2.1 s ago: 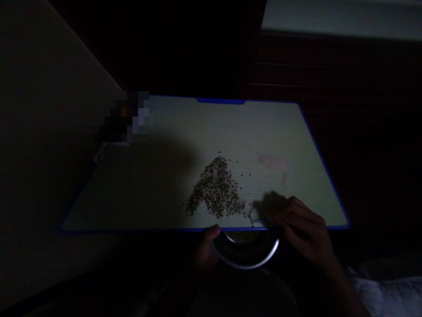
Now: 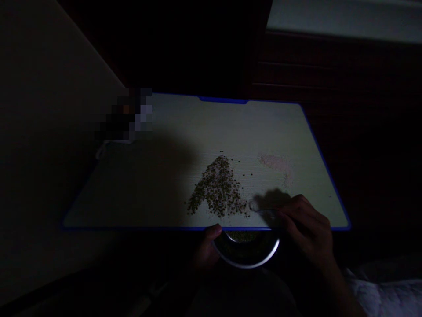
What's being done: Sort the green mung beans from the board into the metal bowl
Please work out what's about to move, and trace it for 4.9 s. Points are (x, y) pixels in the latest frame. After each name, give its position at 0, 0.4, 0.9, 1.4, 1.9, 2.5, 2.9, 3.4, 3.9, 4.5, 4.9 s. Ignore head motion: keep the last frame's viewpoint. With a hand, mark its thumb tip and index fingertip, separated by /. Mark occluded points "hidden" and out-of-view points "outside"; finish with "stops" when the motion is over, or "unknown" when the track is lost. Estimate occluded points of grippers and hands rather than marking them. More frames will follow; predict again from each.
small metal spoon: (265, 209) (264, 203) (266, 209) (264, 210) (263, 216) (262, 216) (262, 221) (259, 223) (269, 201) (258, 212) (258, 214)
left hand: (220, 226)/(226, 211) (219, 226)/(224, 209) (219, 226)/(222, 209) (219, 226)/(226, 211) (219, 225)/(226, 214) (219, 226)/(225, 216) (220, 226)/(226, 213) (220, 225)/(228, 221) (220, 225)/(223, 209) stops
right hand: (281, 217)/(274, 214) (278, 213)/(271, 207) (280, 219)/(274, 215) (277, 220)/(271, 215) (277, 224)/(270, 221) (278, 225)/(271, 222) (276, 226)/(270, 225) (271, 231)/(265, 228) (280, 214)/(275, 206) (270, 221)/(265, 219) (270, 224)/(263, 220)

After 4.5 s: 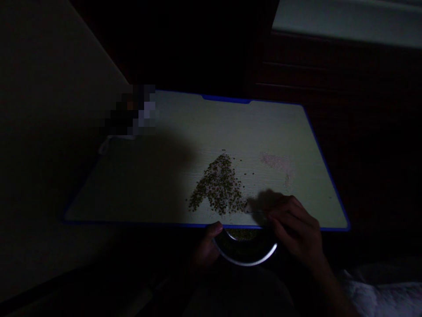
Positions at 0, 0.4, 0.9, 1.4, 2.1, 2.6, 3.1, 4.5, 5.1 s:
small metal spoon: (259, 210) (259, 212) (257, 222) (271, 190) (265, 203) (267, 207) (266, 213) (265, 199) (258, 211)
left hand: (220, 223)/(225, 209) (220, 224)/(223, 208) (220, 223)/(228, 211) (220, 224)/(225, 208) (221, 223)/(224, 207) (221, 223)/(226, 213) (221, 223)/(227, 219) (221, 223)/(225, 211) (221, 224)/(227, 209)
right hand: (271, 220)/(266, 217) (271, 222)/(264, 219) (270, 230)/(264, 227) (280, 201)/(276, 191) (283, 212)/(275, 208) (281, 216)/(275, 212) (280, 218)/(275, 217) (279, 210)/(272, 202) (270, 219)/(263, 216)

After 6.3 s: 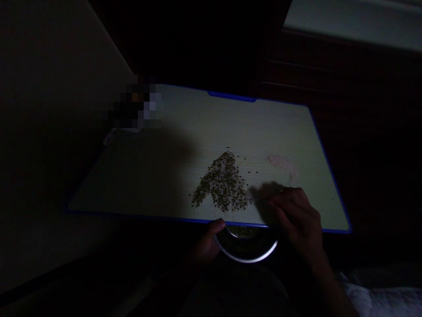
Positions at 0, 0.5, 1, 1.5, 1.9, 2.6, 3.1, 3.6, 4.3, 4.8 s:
small metal spoon: (262, 197) (267, 204) (265, 212) (265, 212) (267, 204) (264, 214) (256, 218) (266, 191) (263, 211) (262, 212)
left hand: (223, 221)/(228, 208) (223, 220)/(227, 208) (222, 220)/(228, 208) (223, 219)/(229, 208) (223, 220)/(226, 203) (223, 220)/(226, 204) (224, 220)/(229, 215) (224, 221)/(227, 205) (223, 221)/(227, 208) (225, 221)/(228, 218)
right hand: (275, 207)/(268, 203) (279, 214)/(274, 209) (278, 218)/(273, 216) (276, 221)/(271, 218) (281, 214)/(276, 208) (276, 220)/(270, 217) (268, 224)/(262, 220) (277, 201)/(273, 194) (277, 217)/(273, 214) (277, 219)/(270, 216)

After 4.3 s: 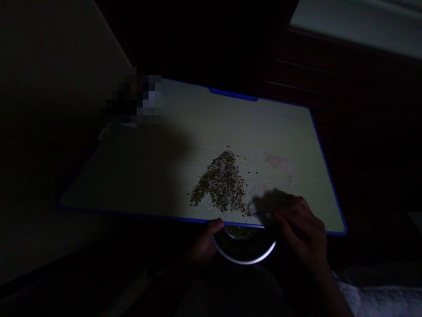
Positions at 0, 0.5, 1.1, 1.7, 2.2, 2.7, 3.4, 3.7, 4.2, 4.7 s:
small metal spoon: (262, 211) (261, 213) (256, 220) (261, 206) (265, 204) (265, 210) (261, 215) (261, 209) (261, 214) (257, 212)
left hand: (221, 220)/(225, 207) (223, 221)/(226, 218) (222, 220)/(226, 217) (222, 220)/(224, 202) (222, 220)/(225, 204) (223, 220)/(225, 204) (223, 219)/(225, 205) (223, 219)/(226, 205) (223, 220)/(227, 205) (223, 220)/(229, 209)
right hand: (276, 218)/(272, 215) (276, 220)/(269, 217) (270, 225)/(265, 222) (275, 213)/(269, 210) (277, 213)/(273, 209) (278, 216)/(275, 216) (274, 221)/(270, 219) (273, 217)/(268, 214) (272, 220)/(267, 219) (267, 220)/(260, 217)

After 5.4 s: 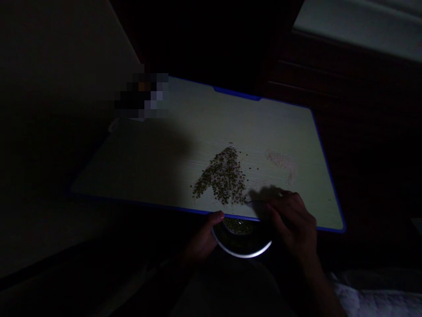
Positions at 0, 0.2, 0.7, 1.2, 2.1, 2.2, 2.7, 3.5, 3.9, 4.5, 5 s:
small metal spoon: (258, 201) (267, 191) (261, 197) (265, 203) (258, 209) (259, 205) (260, 192) (260, 208) (263, 208) (257, 208) (255, 212)
left hand: (224, 213)/(228, 201) (223, 213)/(225, 196) (224, 213)/(227, 197) (224, 213)/(228, 198) (224, 213)/(228, 208) (224, 214)/(228, 208) (224, 213)/(227, 207) (223, 214)/(229, 206) (224, 213)/(228, 211) stops
right hand: (270, 210)/(265, 205) (279, 200)/(274, 192) (273, 204)/(266, 201) (278, 212)/(273, 209) (269, 217)/(264, 214) (269, 213)/(264, 209) (271, 203)/(266, 197) (271, 213)/(267, 211) (275, 214)/(271, 211) (268, 216)/(263, 213) (267, 219)/(260, 217)

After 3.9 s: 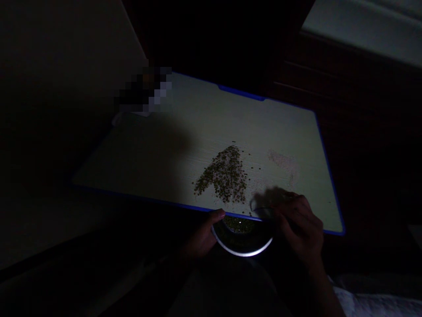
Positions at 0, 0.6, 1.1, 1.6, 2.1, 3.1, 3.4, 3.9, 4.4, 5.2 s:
small metal spoon: (264, 208) (258, 207) (257, 211) (281, 178) (261, 164) (277, 191) (276, 189) (271, 191) (273, 203) (265, 197)
left hand: (225, 211)/(228, 209) (225, 211)/(228, 212) (225, 211)/(230, 212) (225, 212)/(227, 206) (225, 211)/(227, 198) (224, 211)/(225, 196) (224, 210)/(227, 198) (224, 210)/(225, 195) (225, 211)/(227, 197) (225, 210)/(229, 200)
right hand: (276, 214)/(272, 211) (269, 215)/(264, 213) (268, 219)/(261, 216) (292, 187)/(288, 180) (270, 166)/(263, 165) (295, 203)/(290, 199) (285, 201)/(279, 195) (281, 201)/(273, 198) (283, 212)/(279, 208) (274, 208)/(266, 205)

